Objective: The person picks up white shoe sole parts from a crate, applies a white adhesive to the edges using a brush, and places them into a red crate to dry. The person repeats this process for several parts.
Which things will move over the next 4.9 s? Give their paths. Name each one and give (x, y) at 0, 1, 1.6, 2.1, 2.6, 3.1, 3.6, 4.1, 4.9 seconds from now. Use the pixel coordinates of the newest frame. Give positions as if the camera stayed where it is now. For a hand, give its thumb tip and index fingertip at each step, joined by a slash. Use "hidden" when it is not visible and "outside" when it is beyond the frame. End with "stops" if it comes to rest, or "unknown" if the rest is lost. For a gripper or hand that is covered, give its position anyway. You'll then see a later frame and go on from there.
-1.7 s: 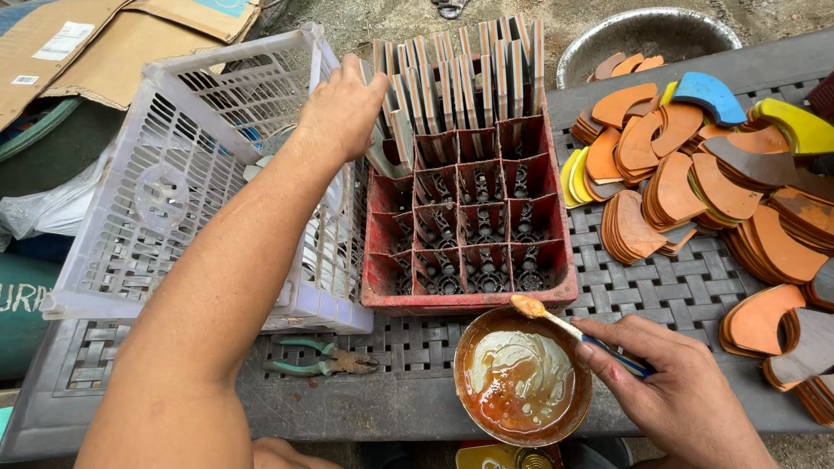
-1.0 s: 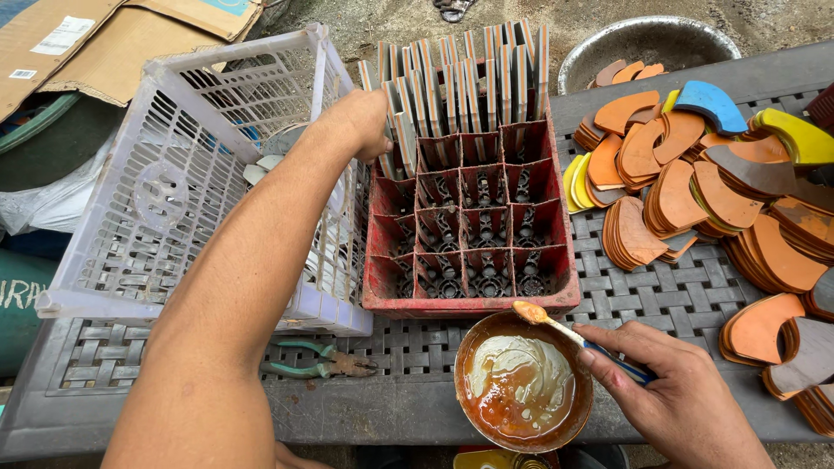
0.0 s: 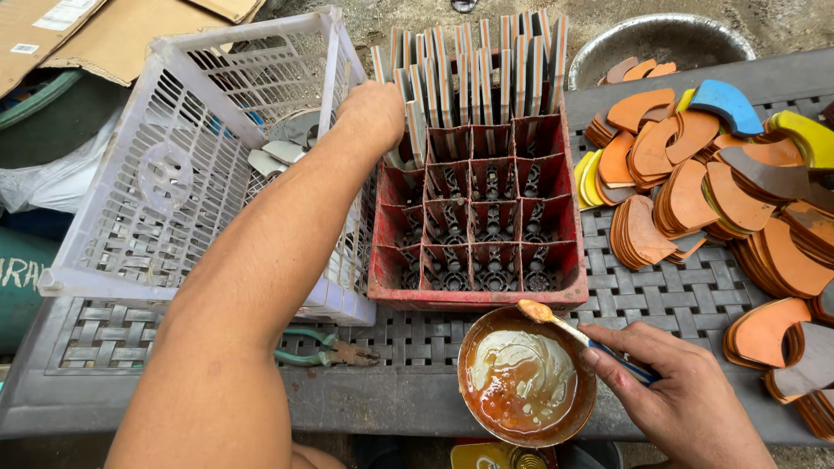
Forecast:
toothbrush glue applicator: (580, 336) (573, 341) (558, 344) (556, 351) (543, 365) (538, 408) (569, 406) (569, 400) (436, 386)
curved gray-white sole part: (395, 154) (392, 131) stops
curved gray-white sole part: hidden (287, 277) (210, 426) (419, 376) (390, 419) outside outside outside (388, 387)
left hand: (387, 134)/(382, 114) (281, 285)/(267, 269) (228, 401)/(177, 340) (402, 394)/(401, 376) (388, 462)/(383, 416) outside/(485, 465) outside/(483, 467) outside (391, 430)/(402, 405)
right hand: (594, 363)/(590, 327) (589, 364)/(586, 331) (569, 367)/(576, 339) (563, 373)/(568, 344) (557, 381)/(563, 365) (544, 415)/(546, 405) (595, 435)/(596, 418) (623, 444)/(603, 424) (464, 422)/(441, 385)

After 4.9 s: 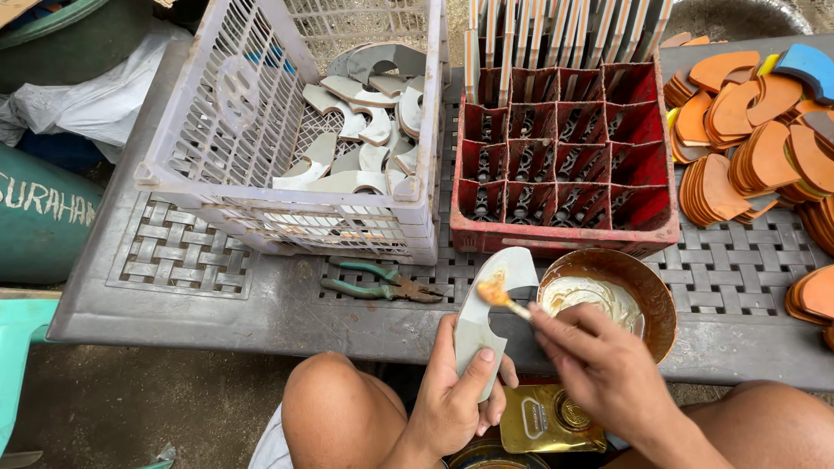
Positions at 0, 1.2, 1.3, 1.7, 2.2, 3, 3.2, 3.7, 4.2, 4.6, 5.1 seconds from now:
toothbrush glue applicator: (524, 313) (549, 272) (524, 297) (540, 288) (540, 293) (533, 330) (520, 341) (541, 332) (540, 282) (501, 304) (657, 252)
curved gray-white sole part: (477, 310) (457, 303) (453, 303) (455, 303) (472, 313) (477, 327) (478, 327) (468, 322) (456, 312) (458, 318) (484, 310)
left hand: (485, 347)/(487, 329) (472, 348)/(471, 326) (470, 348)/(468, 324) (471, 350)/(470, 328) (480, 356)/(482, 341) (479, 361)/(487, 338) (482, 360)/(487, 343) (473, 357)/(481, 339) (468, 352)/(470, 334) (470, 356)/(473, 337) (468, 361)/(463, 321)
right hand: (551, 347)/(533, 310) (551, 312)/(548, 277) (540, 324)/(536, 287) (552, 320)/(551, 282) (557, 327)/(548, 292) (585, 365)/(540, 322) (575, 370)/(531, 329) (589, 364)/(549, 324) (553, 326)/(542, 288) (527, 345)/(509, 302) (647, 282)/(656, 250)

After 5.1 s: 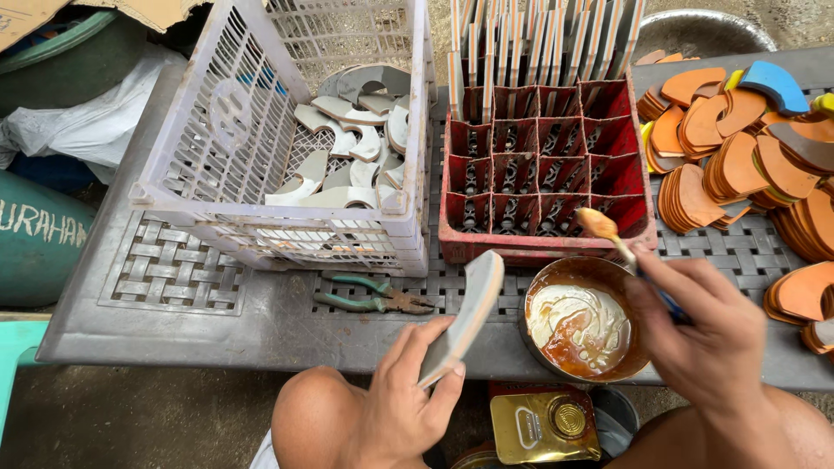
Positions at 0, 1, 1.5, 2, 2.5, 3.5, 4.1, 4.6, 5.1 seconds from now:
toothbrush glue applicator: (629, 257) (559, 323) (578, 290) (572, 315) (541, 331) (511, 334) (524, 353) (516, 334) (548, 325)
curved gray-white sole part: (469, 317) (492, 346) (499, 353) (484, 344) (474, 339) (472, 320) (467, 324) (472, 324) (481, 347)
left hand: (455, 367)/(449, 328) (446, 370)/(464, 334) (444, 375)/(466, 343) (447, 365)/(457, 334) (440, 359)/(449, 326) (438, 352)/(441, 314) (436, 351)/(439, 319) (433, 354)/(438, 321) (437, 365)/(450, 333)
right hand: (622, 286)/(628, 255) (603, 343)/(574, 313) (611, 326)/(595, 297) (613, 338)/(590, 309) (571, 348)/(553, 317) (541, 364)/(522, 333) (546, 370)/(524, 342) (546, 351)/(533, 327) (588, 342)/(565, 312)

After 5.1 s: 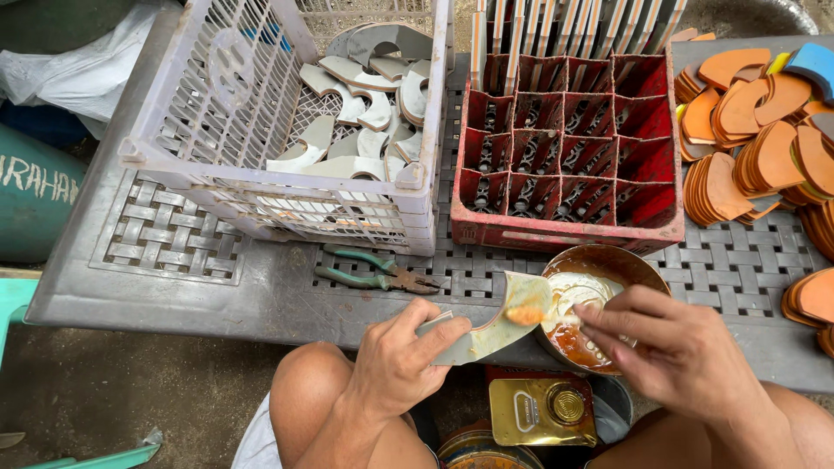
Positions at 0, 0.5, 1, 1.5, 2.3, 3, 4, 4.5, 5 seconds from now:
toothbrush glue applicator: (566, 318) (579, 291) (651, 233) (808, 220) (764, 237) (744, 241) (732, 259) (698, 251) (711, 242)
curved gray-white sole part: (493, 336) (497, 339) (495, 353) (256, 61) (494, 37) (489, 63) (494, 55) stops
curved gray-white sole part: (343, 167) (343, 167) (343, 167) (343, 167) (343, 167) (343, 167) (343, 167) (332, 167) (40, 48)
left hand: (444, 352)/(461, 321) (442, 358)/(464, 326) (433, 365)/(446, 332) (294, 188)/(166, 75) (482, 27)/outside (487, 67)/(492, 22) outside (342, 193)/(325, 168) (161, 188)/(133, 197)
right hand: (608, 338)/(586, 305) (610, 321)/(596, 295) (668, 268)/(679, 249) (810, 262)/(822, 240) (761, 263)/(773, 247) (743, 269)/(754, 250) (732, 283)/(742, 272) (704, 283)/(716, 264) (715, 271)/(722, 243)

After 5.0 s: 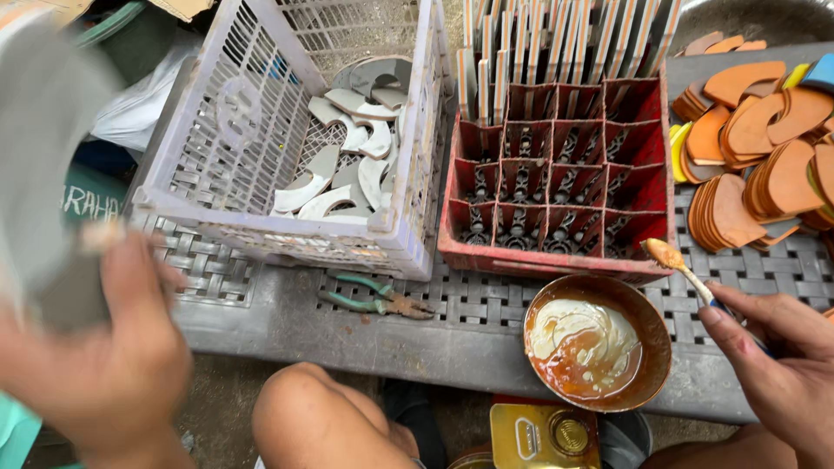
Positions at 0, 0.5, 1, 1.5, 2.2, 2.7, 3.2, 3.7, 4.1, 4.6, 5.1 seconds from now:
toothbrush glue applicator: (700, 288) (632, 326) (638, 335) (633, 356) (523, 359) (547, 341) (584, 383) (545, 405) (538, 368) (528, 320) (526, 318)
curved gray-white sole part: (46, 169) (415, 385) (534, 454) (430, 418) (459, 414) outside (520, 447) (517, 442) (410, 414) (463, 335) (461, 332)
metal bowl of adhesive: (597, 343) (597, 343) (597, 343) (562, 341) (550, 342) (570, 356) (563, 347) stops
left hand: (155, 254)/(135, 260) (414, 442)/(412, 421) outside/(509, 460) (439, 460)/(440, 449) (465, 456)/(463, 432) outside/(488, 459) outside/(510, 460) outside/(503, 446) (406, 453)/(404, 430) (473, 375)/(477, 356) (469, 376)/(474, 356)
right hand: (704, 318)/(711, 289) (645, 349)/(651, 322) (646, 352)/(655, 341) (650, 389)/(649, 378) (546, 368)/(531, 351) (568, 363)/(551, 344) (612, 399)/(599, 382) (568, 438)/(555, 401) (732, 403)/(719, 356) (547, 362)/(536, 326) (539, 357)/(530, 320)

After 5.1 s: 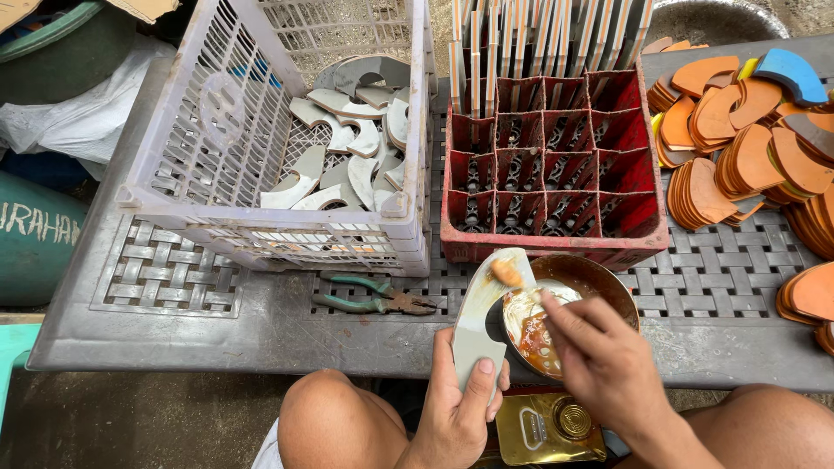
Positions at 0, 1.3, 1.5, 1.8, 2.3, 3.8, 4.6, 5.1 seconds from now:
toothbrush glue applicator: (536, 294) (523, 305) (553, 282) (565, 279) (521, 337) (546, 331) (607, 263) (580, 298)
curved gray-white sole part: (474, 313) (463, 310) (455, 311) (458, 312) (479, 326) (474, 330) (464, 320) (512, 322)
left hand: (485, 355)/(487, 337) (480, 366)/(477, 344) (473, 366)/(470, 345) (475, 366)/(475, 349) (478, 369)/(486, 345) (480, 367)/(485, 344) (468, 367)/(470, 332) (471, 350)/(478, 314)
right hand: (551, 332)/(541, 295) (545, 335)/(539, 298) (557, 323)/(558, 286) (570, 318)/(569, 283) (559, 365)/(531, 329) (588, 364)/(552, 326) (616, 291)/(619, 259) (613, 325)/(597, 293)

